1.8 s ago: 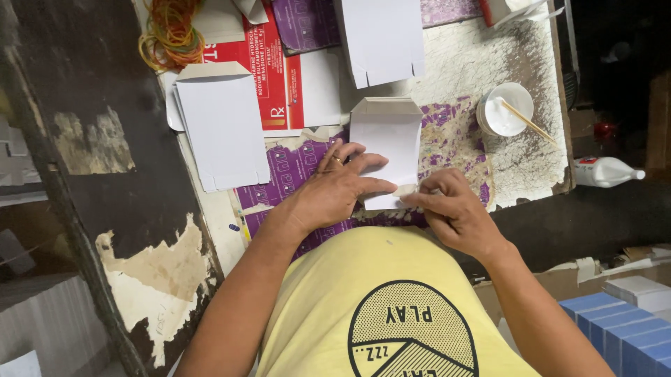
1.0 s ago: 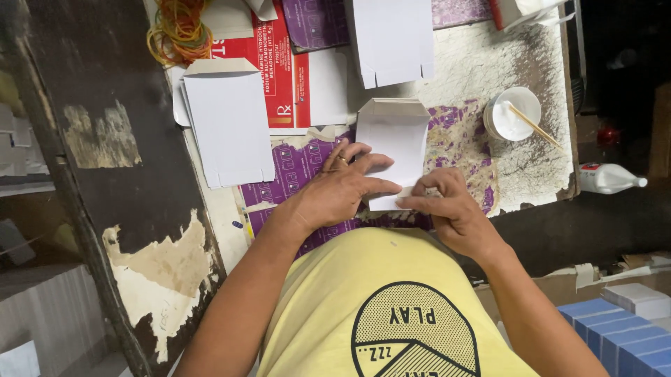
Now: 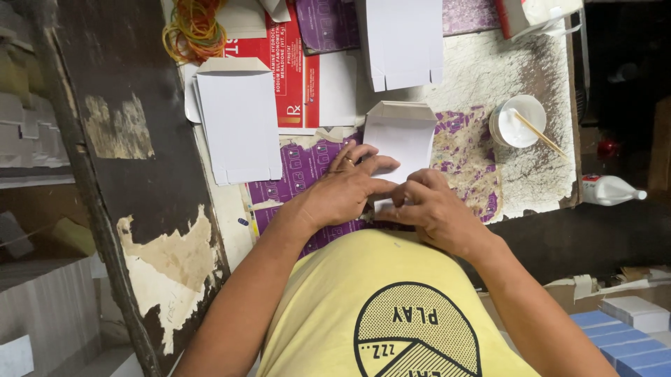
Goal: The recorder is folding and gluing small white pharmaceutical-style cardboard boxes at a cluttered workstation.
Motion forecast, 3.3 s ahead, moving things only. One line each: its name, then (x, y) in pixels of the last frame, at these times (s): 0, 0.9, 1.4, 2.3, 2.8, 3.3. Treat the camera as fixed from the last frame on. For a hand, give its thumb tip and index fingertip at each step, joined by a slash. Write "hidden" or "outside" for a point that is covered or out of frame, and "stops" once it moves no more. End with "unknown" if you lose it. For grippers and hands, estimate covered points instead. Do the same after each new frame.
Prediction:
stack of folded white boxes: (399, 153) (394, 151) (393, 148) (396, 145) (379, 145) (387, 144)
left hand: (367, 196)/(399, 194) (368, 191)/(385, 178) (369, 207)/(379, 196) (382, 206)/(369, 165) (344, 165)/(327, 138) (346, 175)/(328, 103)
right hand: (406, 224)/(378, 211) (401, 189)/(433, 133) (406, 212)/(408, 165) (405, 204)/(395, 173) (402, 168)/(436, 103) (415, 159)/(470, 87)

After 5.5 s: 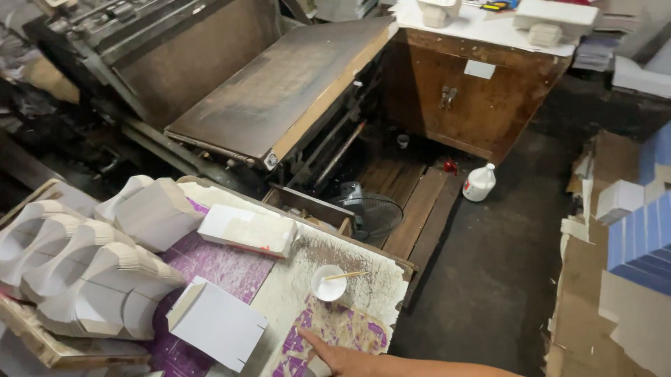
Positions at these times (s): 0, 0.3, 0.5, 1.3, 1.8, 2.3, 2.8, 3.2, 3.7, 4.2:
stack of folded white boxes: hidden (321, 372) (334, 321) (315, 369) (281, 355) (274, 365) (263, 355) (274, 357) outside outside
right hand: outside/(305, 328) (353, 367)/(335, 336) (366, 333)/(374, 251) (341, 363)/(328, 290) (304, 355)/(289, 280) (280, 359)/(262, 302) (316, 336)/(275, 290) (310, 337)/(287, 283) outside (299, 368)/(284, 303)

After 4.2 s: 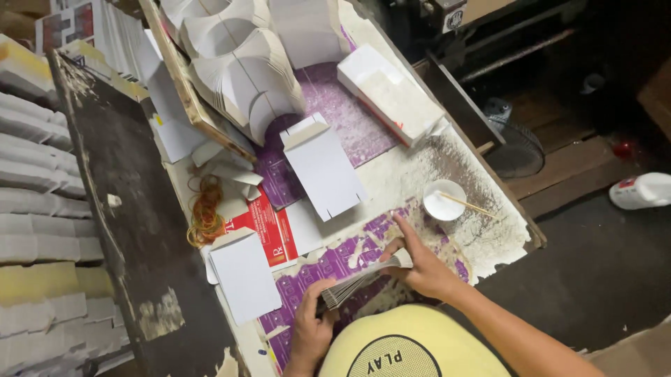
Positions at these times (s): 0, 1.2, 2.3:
stack of folded white boxes: (364, 279) (371, 34) (401, 30)
white and red wrapped block: (390, 93) outside (367, 19)
left hand: (337, 307)/(327, 284) (351, 59)/(354, 60) (372, 110)/(367, 97)
right hand: (385, 277)/(395, 215) outside (351, 57)/(384, 9)

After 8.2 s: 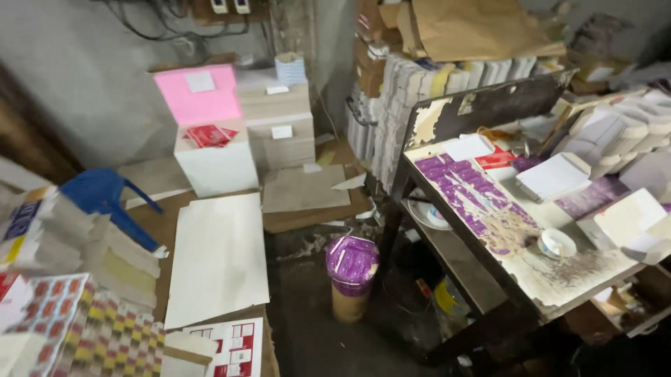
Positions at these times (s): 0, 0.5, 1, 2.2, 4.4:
cardboard tube stool with purple top: (352, 267) (352, 267) (352, 267) (354, 230) (486, 229)
grey electric fan with black cage: hidden hidden hidden (559, 300) (551, 334)

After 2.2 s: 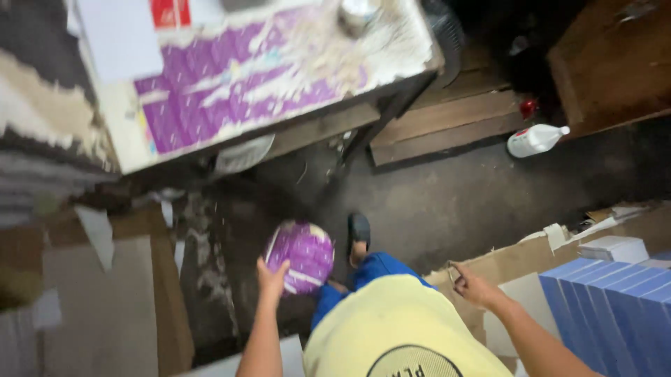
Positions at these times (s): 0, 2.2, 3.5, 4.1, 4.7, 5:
cardboard tube stool with purple top: (300, 258) (397, 112) (397, 112) (362, 141) (318, 247) (303, 262)
grey electric fan with black cage: (445, 42) (425, 52) (440, 79) (470, 107) stops
right hand: (456, 283)/(452, 258) (438, 28)/(439, 6) (461, 39)/(468, 20) (525, 42)/(549, 10) unknown

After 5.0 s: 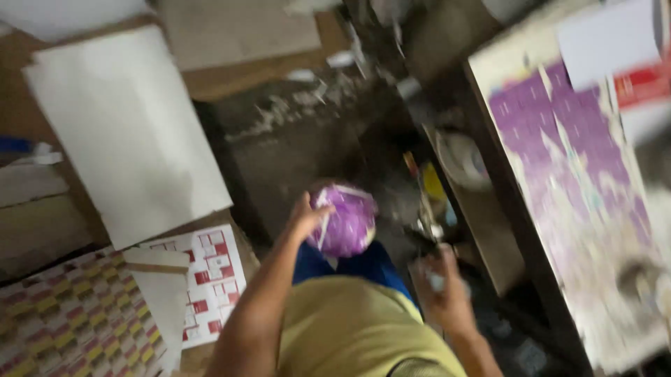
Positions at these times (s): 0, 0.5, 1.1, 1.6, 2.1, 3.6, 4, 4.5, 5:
cardboard tube stool with purple top: (341, 220) (315, 195) (298, 170) (299, 106) outside hidden outside hidden hidden
left hand: (332, 205)/(311, 190) (312, 201)/(297, 193) (299, 189)/(298, 189) (294, 149)/(292, 140) (376, 36)/(365, 15) unknown
right hand: (422, 279)/(441, 245) (344, 212)/(368, 179) (327, 182)/(352, 155) (325, 144)/(358, 125) (409, 35)/(469, 25) outside outside outside outside

